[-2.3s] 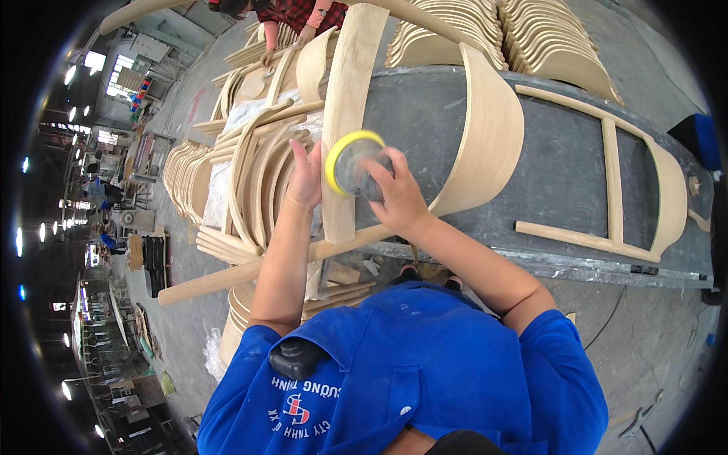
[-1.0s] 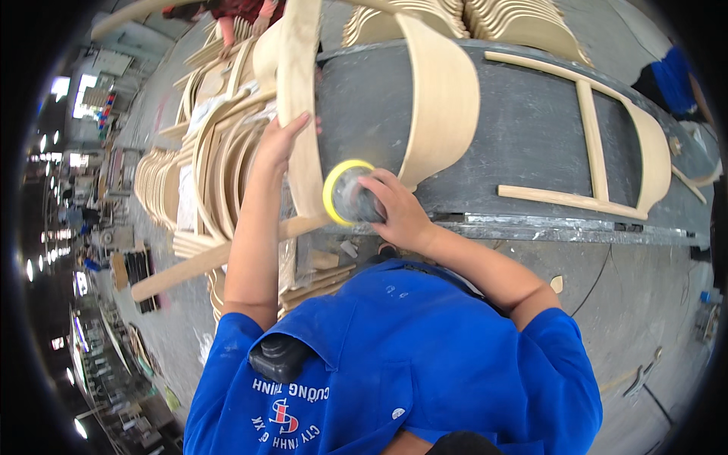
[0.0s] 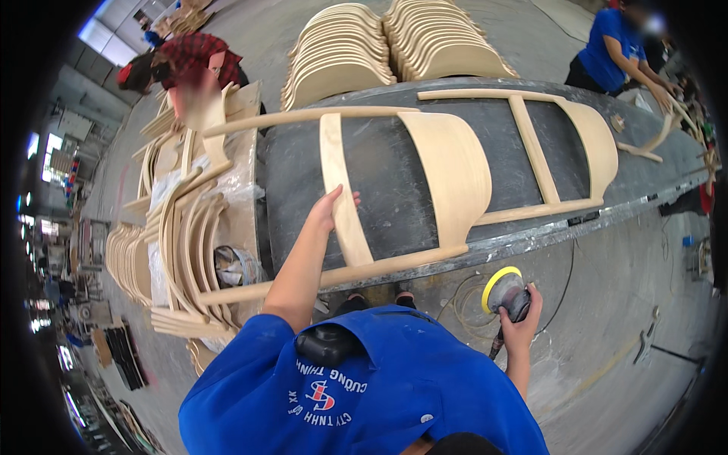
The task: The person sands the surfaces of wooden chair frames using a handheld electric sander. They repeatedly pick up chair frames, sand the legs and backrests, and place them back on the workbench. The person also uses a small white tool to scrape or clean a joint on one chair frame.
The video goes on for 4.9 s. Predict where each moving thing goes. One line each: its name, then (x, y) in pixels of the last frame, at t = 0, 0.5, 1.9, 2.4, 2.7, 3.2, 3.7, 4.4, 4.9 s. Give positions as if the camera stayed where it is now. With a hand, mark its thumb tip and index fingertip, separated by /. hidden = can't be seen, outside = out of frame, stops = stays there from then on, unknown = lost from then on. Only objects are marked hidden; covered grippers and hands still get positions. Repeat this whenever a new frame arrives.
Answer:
wooden chair back frame: (339, 191) (352, 191) (357, 195) (357, 191) (358, 191) (364, 188) (368, 188) (375, 188) (383, 197)
handheld sander with yellow pad: (506, 293) (499, 289) (376, 239) (383, 233) (378, 235) (366, 214) (385, 225) (377, 140) (369, 164)
left hand: (340, 185)/(350, 189) (358, 189)/(356, 192) (336, 283)/(322, 270) (338, 281)/(325, 269) (340, 281)/(327, 268) (343, 282)/(330, 268) (346, 281)/(333, 272) (355, 284)/(344, 275) (356, 284)/(346, 275)
right hand: (503, 312)/(527, 286) (498, 307)/(522, 279) (387, 248)/(365, 229) (393, 244)/(375, 222) (389, 243)/(369, 223) (376, 219)/(361, 199) (397, 234)/(379, 214) (379, 141)/(376, 119) (375, 169)/(366, 148)

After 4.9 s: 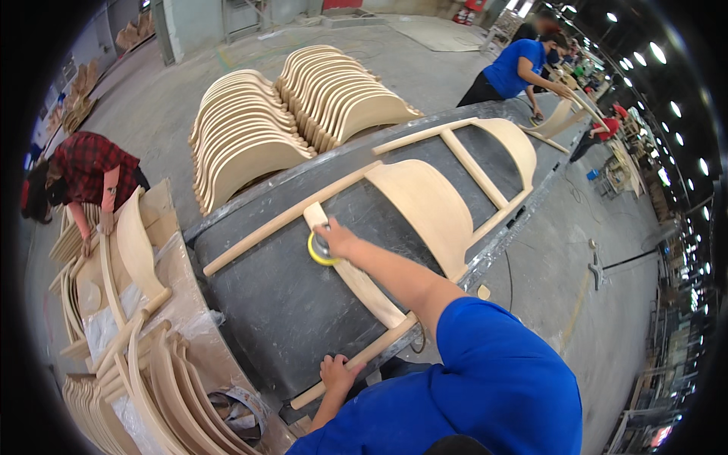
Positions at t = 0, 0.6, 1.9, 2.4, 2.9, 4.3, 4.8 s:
wooden chair back frame: (354, 275) (352, 276) (356, 268) (402, 249) (391, 193) (629, 303) (526, 290)
handheld sander with yellow pad: (324, 247) (338, 259) (517, 303) (513, 292) (438, 253) (454, 242) (454, 242)
left hand: (363, 366)/(347, 363) (357, 367)/(342, 362) (384, 222)/(376, 234) (397, 147)/(400, 159) (283, 81)/(317, 37) (381, 286)/(477, 288) (186, 448)/(267, 370)
right hand: (333, 250)/(315, 231) (343, 263)/(321, 246) (517, 316)/(516, 294) (510, 306)/(508, 283) (428, 259)/(419, 236) (620, 44)/(604, 17) unknown

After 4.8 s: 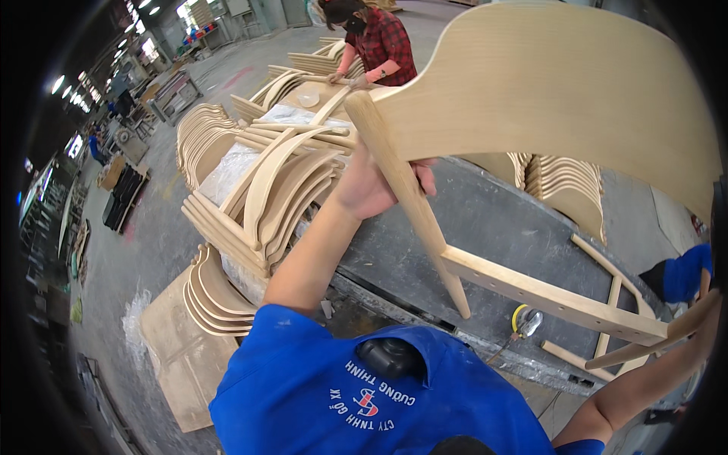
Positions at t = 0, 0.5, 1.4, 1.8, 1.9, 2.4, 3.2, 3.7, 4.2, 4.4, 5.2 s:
wooden chair back frame: (554, 300) (608, 279) (665, 327) (624, 311) (606, 311) (609, 270) (566, 159) (560, 182) (545, 210) (542, 214) (533, 203)
left hand: (364, 121)/(430, 152) (336, 154)/(399, 179) (342, 160)/(400, 186) (361, 147)/(414, 176) (362, 150)/(415, 173) (512, 74)/(506, 72) (557, 56)/(541, 32) (510, 85)/(505, 51) (441, 106)/(448, 76) (407, 107)/(416, 91) (402, 228)/(421, 230)

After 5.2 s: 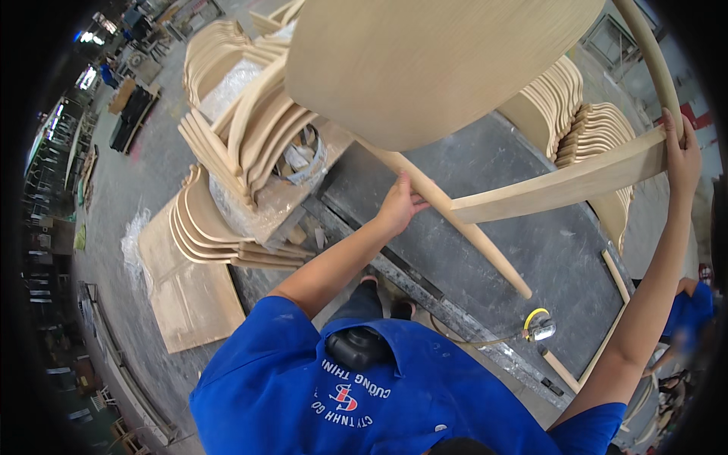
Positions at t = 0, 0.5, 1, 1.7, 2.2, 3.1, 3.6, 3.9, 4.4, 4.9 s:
wooden chair back frame: (563, 185) (554, 207) (548, 204) (518, 199) (497, 213) (524, 216) stops
left hand: (401, 169)/(424, 176) (425, 215)/(426, 221) (369, 128)/(376, 126) (374, 118)/(384, 130) (381, 120)/(381, 132) (308, 174)/(302, 163) (303, 182)/(294, 170) (301, 181)/(289, 169) (310, 199)/(286, 186) (353, 236)/(347, 218)
right hand: (665, 113)/(671, 114) (588, 106)/(606, 101) (587, 109)/(603, 103) (499, 215)/(510, 218) (484, 230)/(494, 232) (333, 163)/(329, 158) (316, 159)/(318, 157) (315, 158)/(317, 156) (395, 207)/(395, 200) (408, 229)/(397, 217)

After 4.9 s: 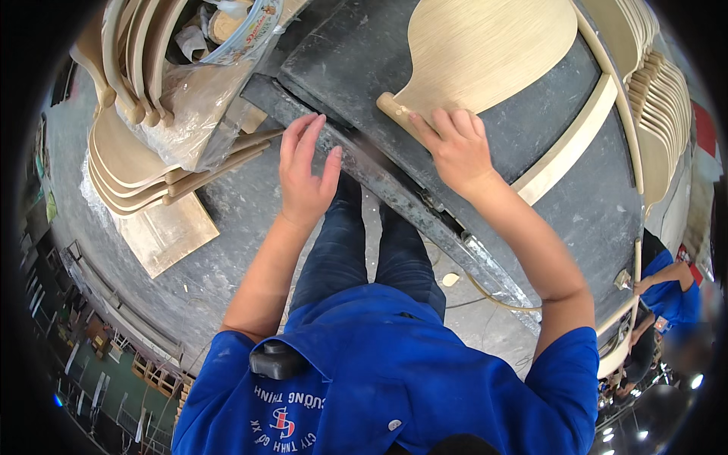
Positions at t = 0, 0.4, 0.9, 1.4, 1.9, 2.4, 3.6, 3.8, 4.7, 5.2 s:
wooden chair back frame: (572, 141) (572, 141) (572, 141) (572, 141) (572, 141) (572, 141) (596, 186) (603, 192) (602, 210) (590, 206)
small white glue bottle: hidden hidden hidden hidden hidden hidden hidden outside (496, 217) (493, 201)
left hand: (335, 148)/(322, 117) (354, 174)/(350, 146) (367, 182)/(367, 160) (381, 180)/(383, 159) (403, 173)/(415, 152) (390, 142)/(410, 128) (231, 2)/(219, 4) outside (491, 127)/(485, 113) (555, 82)/(536, 52)
right hand: (434, 137)/(417, 115) (430, 138)/(405, 105) (440, 160)/(415, 119) (457, 180)/(433, 135) (470, 181)/(457, 160) (465, 158)/(456, 135) (465, 195)/(459, 167) (466, 196)/(463, 168) (487, 219)/(501, 211) (490, 206)/(499, 199)

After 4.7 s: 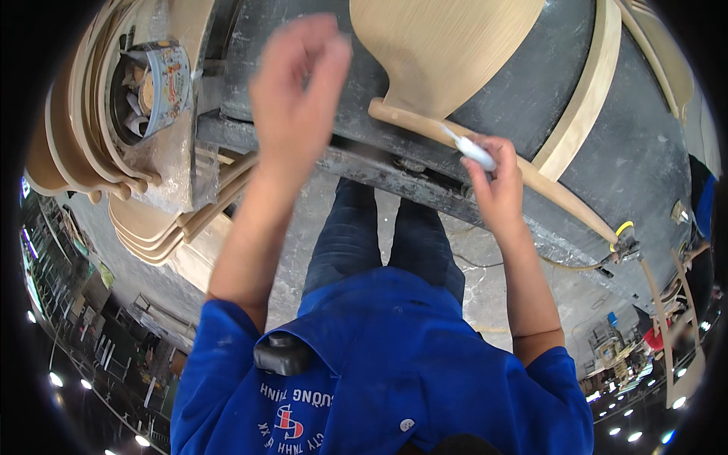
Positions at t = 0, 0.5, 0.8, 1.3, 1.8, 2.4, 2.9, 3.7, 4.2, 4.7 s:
wooden chair back frame: (589, 91) (570, 92) (567, 88) (567, 89) (567, 91) (566, 95) (564, 95) (564, 100) (564, 103) (564, 106)
small white glue bottle: (474, 151) (464, 133) (460, 131) (462, 133) (462, 134) (458, 133) (455, 133) (475, 147) stops
left hand: (356, 53)/(350, 43) outside outside outside outside outside outside outside unknown
right hand: (465, 156)/(477, 142) (462, 140)/(470, 128) (459, 137)/(466, 126) (460, 139)/(468, 127) (462, 139)/(469, 129) (459, 139)/(465, 129) (455, 138)/(462, 129) (471, 153)/(480, 142) stops

